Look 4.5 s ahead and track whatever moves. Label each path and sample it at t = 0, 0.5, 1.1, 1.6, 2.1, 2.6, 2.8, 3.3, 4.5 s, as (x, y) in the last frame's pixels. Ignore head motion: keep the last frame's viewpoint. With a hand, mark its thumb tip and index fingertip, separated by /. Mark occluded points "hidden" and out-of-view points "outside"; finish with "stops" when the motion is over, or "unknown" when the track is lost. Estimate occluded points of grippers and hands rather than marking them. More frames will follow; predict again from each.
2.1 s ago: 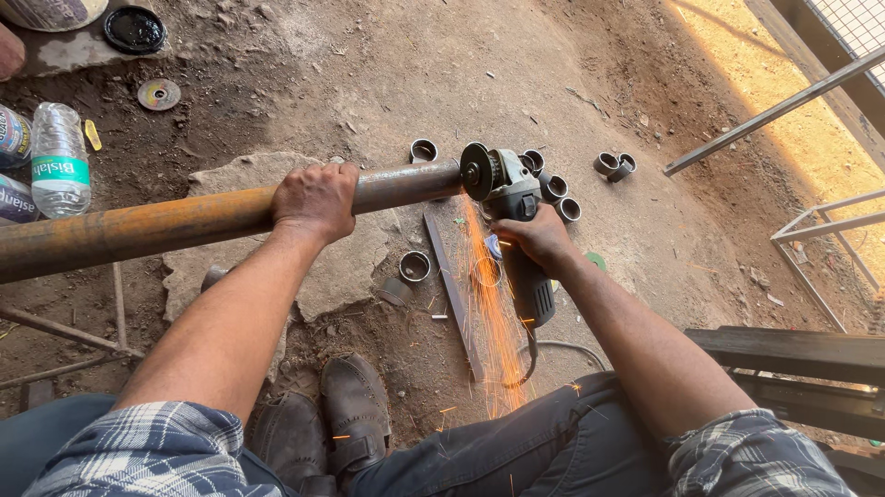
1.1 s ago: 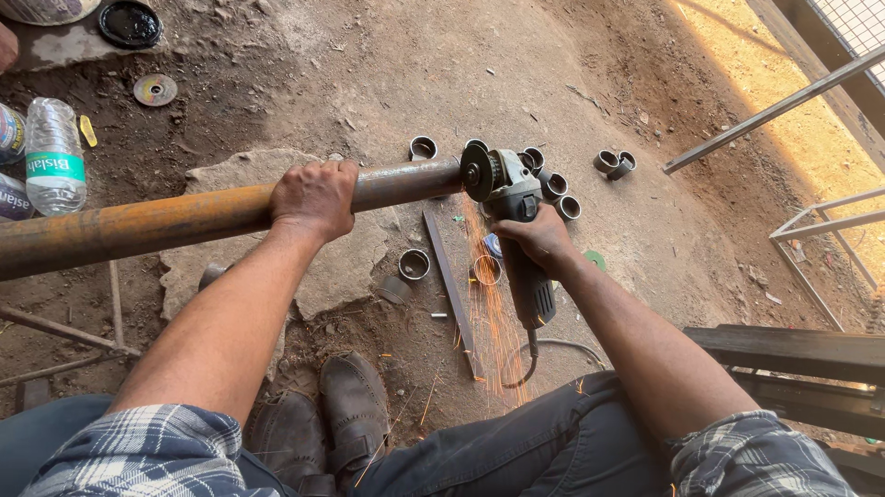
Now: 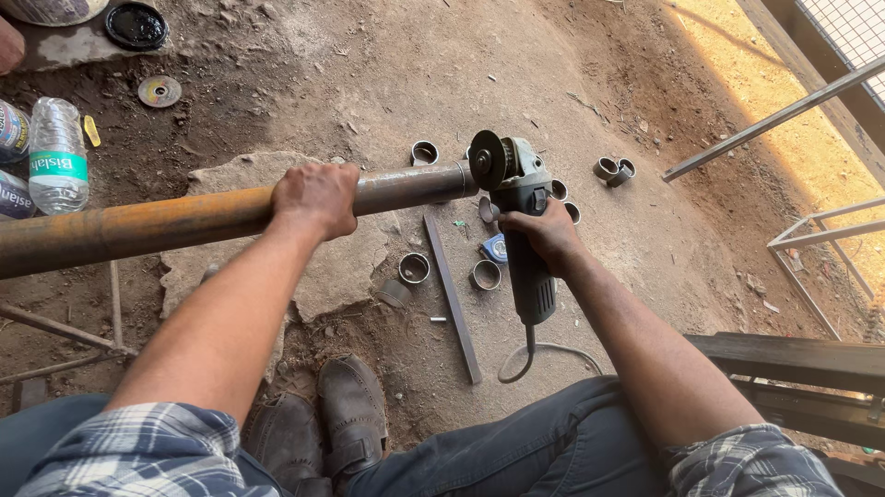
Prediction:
left hand: (327, 202)/(335, 196) (342, 216)/(342, 193) (336, 205)/(340, 189) (338, 206)/(341, 187) (340, 206)/(343, 187) (339, 207)/(342, 189) (338, 207)/(341, 188) (339, 207)/(343, 189) (334, 201)/(340, 187)

